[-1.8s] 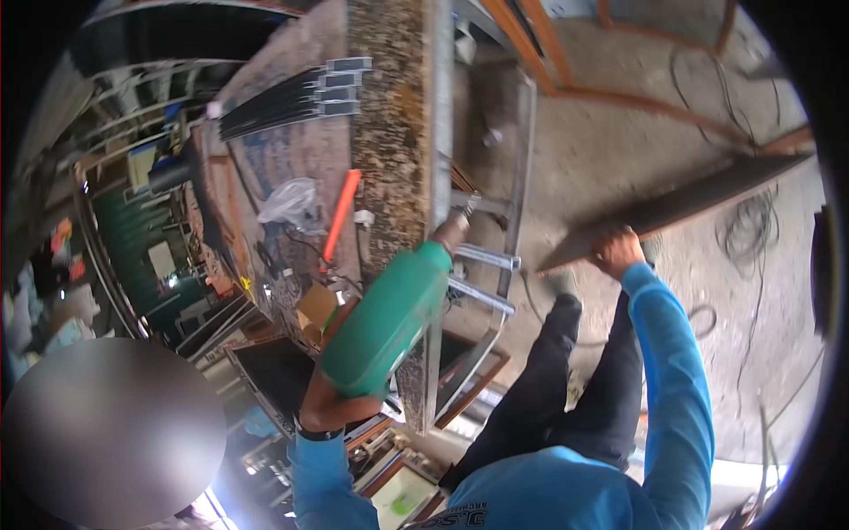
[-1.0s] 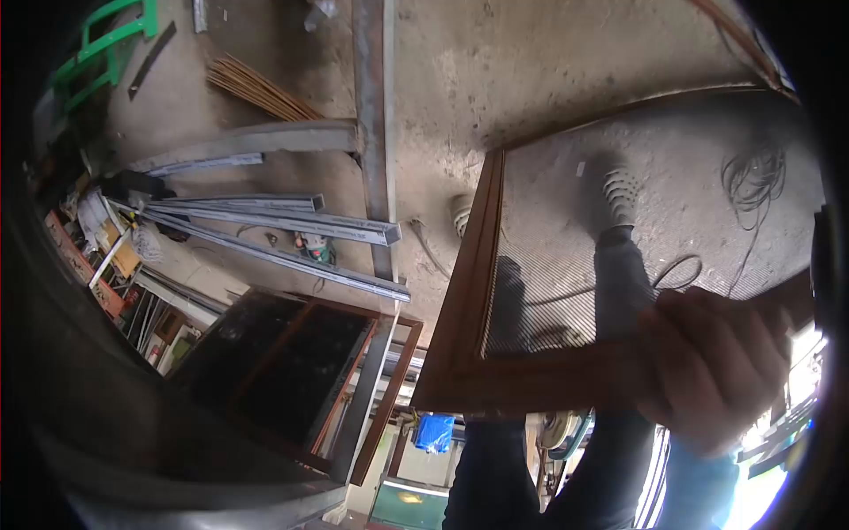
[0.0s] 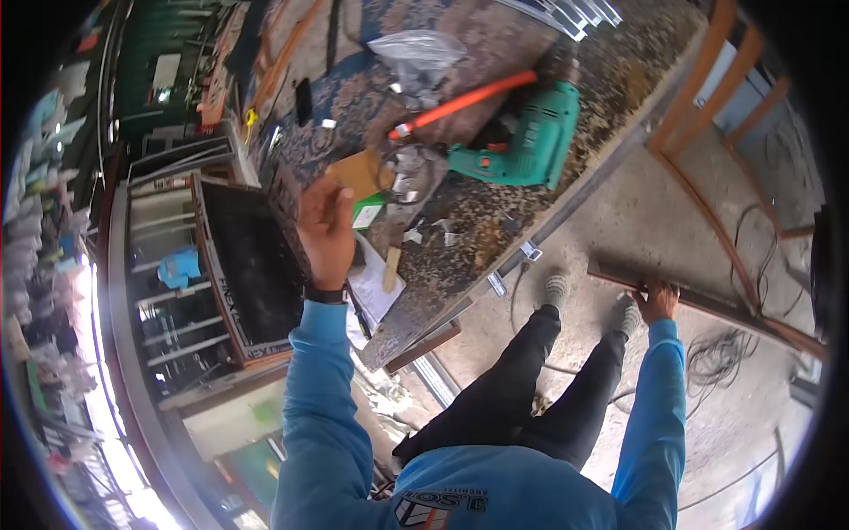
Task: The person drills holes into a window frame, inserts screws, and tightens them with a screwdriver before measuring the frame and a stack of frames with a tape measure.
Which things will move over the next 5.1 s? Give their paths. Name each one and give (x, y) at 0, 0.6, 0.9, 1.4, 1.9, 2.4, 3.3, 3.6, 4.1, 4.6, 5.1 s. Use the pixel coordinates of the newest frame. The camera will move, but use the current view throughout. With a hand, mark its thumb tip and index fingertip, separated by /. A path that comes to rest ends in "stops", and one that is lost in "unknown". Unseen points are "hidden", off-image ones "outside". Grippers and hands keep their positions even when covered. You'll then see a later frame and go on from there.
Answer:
small screw: hidden hidden hidden (526, 272) (604, 282) (609, 289) (608, 295) (609, 297) (611, 296) (610, 296) hidden
left hand: (348, 195)/(339, 182) (425, 185)/(423, 176) (459, 193)/(453, 182) (525, 277)/(527, 263) (603, 286)/(604, 279) (607, 293)/(607, 290) (607, 299)/(609, 293) (610, 299)/(611, 293) (608, 299)/(611, 296) (607, 298)/(608, 295) (609, 303)/(611, 301)
right hand: (631, 292)/(644, 283) (626, 298)/(637, 289) (626, 298)/(635, 289) (626, 296)/(635, 287) (632, 297)/(636, 291) (635, 304)/(636, 294) (633, 309)/(634, 298) stops

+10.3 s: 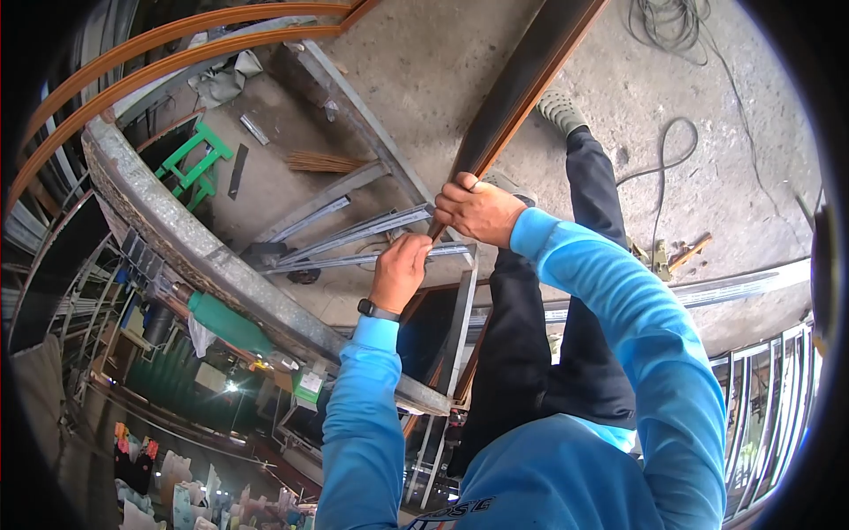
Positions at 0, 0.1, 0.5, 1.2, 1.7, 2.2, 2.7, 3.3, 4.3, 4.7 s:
brown-framed mesh window screen: (516, 90) (517, 90) (513, 95) (512, 92) (516, 94) (506, 94) (509, 93) (494, 81) (469, 196) (449, 222)
chisel-like tool with black and yellow handle: hidden hidden hidden hidden hidden hidden hidden (353, 424) (379, 392) (398, 439)
left hand: (425, 247)/(426, 244) (424, 247)/(427, 244) (420, 249)/(423, 245) (422, 247)/(418, 243) (428, 248)/(425, 245) (416, 249)/(420, 243) (418, 243)/(414, 237) (421, 248)/(422, 244) (399, 388)/(388, 391) (410, 438)/(405, 448)
right hand: (456, 220)/(445, 208) (457, 220)/(446, 208) (455, 218)/(446, 206) (455, 219)/(440, 208) (456, 221)/(444, 209) (448, 216)/(437, 205) (447, 216)/(435, 204) (459, 212)/(445, 201) (425, 233)/(407, 232) (423, 229)/(386, 233)

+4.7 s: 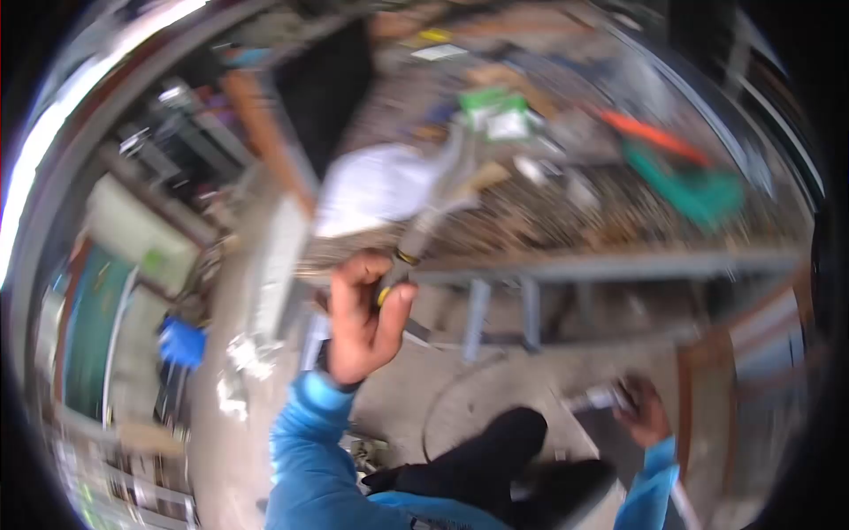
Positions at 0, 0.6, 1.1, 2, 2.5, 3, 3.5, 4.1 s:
brown-framed mesh window screen: (624, 444) (642, 483) (646, 485) (647, 485) (648, 488) (652, 493) (704, 455) hidden
chisel-like tool with black and yellow handle: (409, 254) (670, 388) (666, 390) (670, 373) (649, 391) hidden hidden hidden
left hand: (406, 288)/(381, 263) (679, 401)/(695, 388) (672, 407)/(685, 393) (690, 508)/(693, 428) (656, 394)/(665, 373) (411, 158)/(408, 138) (704, 392)/(728, 285) unknown
right hand: (619, 412)/(632, 378) (629, 413)/(631, 401) (624, 413)/(629, 411) (623, 413)/(629, 413) (629, 421)/(637, 408) (642, 447)/(656, 441) unknown

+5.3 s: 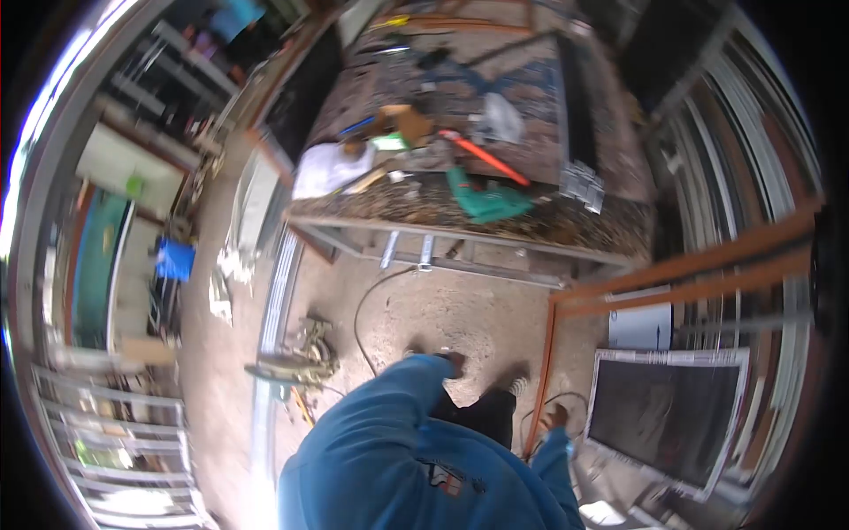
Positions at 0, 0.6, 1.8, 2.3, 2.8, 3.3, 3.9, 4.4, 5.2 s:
brown-framed mesh window screen: hidden hidden (288, 139) (213, 162) (213, 178) (363, 301) (450, 381) (447, 373) (434, 356)
orange and black tape measure: (353, 146) (353, 146) (353, 146) (353, 146) hidden hidden (355, 148) (313, 200) (343, 274)
left hand: (463, 375)/(462, 362) (265, 303)/(266, 303) (243, 144)/(244, 133) (149, 144)/(159, 130) (123, 165)/(116, 143) (203, 241)/(206, 218) (357, 164)/(359, 137) (302, 186)/(321, 194) (340, 276)/(357, 280)
right hand: (537, 419)/(548, 407) (356, 262)/(359, 249) (246, 210)/(254, 202) (179, 192)/(189, 171) (177, 210)/(181, 188) (333, 366)/(344, 362) (422, 372)/(431, 365) (433, 368)/(437, 366) (421, 355)/(431, 354)

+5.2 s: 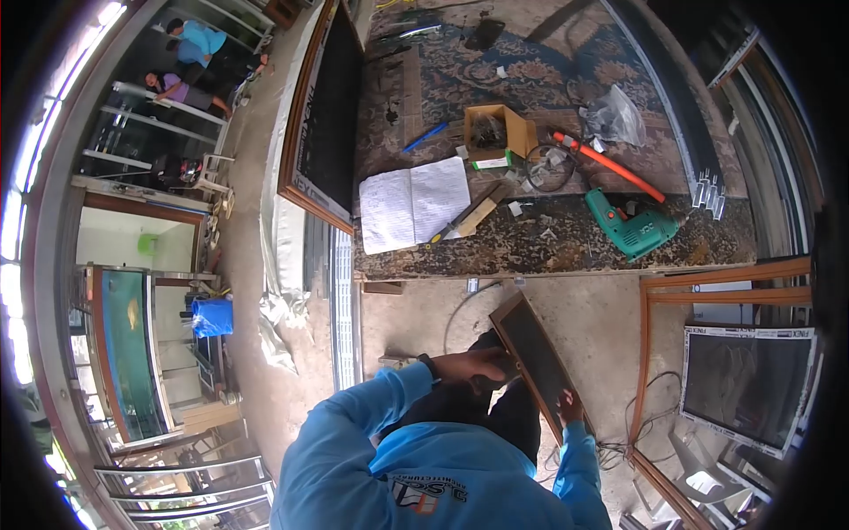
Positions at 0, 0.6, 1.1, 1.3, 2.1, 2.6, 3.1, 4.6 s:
orange and black tape measure: (499, 367) (540, 370) (534, 386) (533, 386) (507, 346) (480, 310) (490, 328) (371, 385)
left hand: (501, 374)/(510, 363) (555, 348)/(555, 345) (520, 397)/(547, 349) (517, 397)/(550, 364) (514, 350)/(506, 344) (490, 323)/(477, 313) (492, 335)/(486, 326) (236, 250)/(252, 262)
right hand: (556, 393)/(562, 387) (542, 375)/(555, 365) (530, 391)/(533, 381) (528, 397)/(533, 385) (527, 398)/(541, 402) (588, 407)/(585, 404) (571, 399)/(567, 394) (381, 412)/(359, 325)

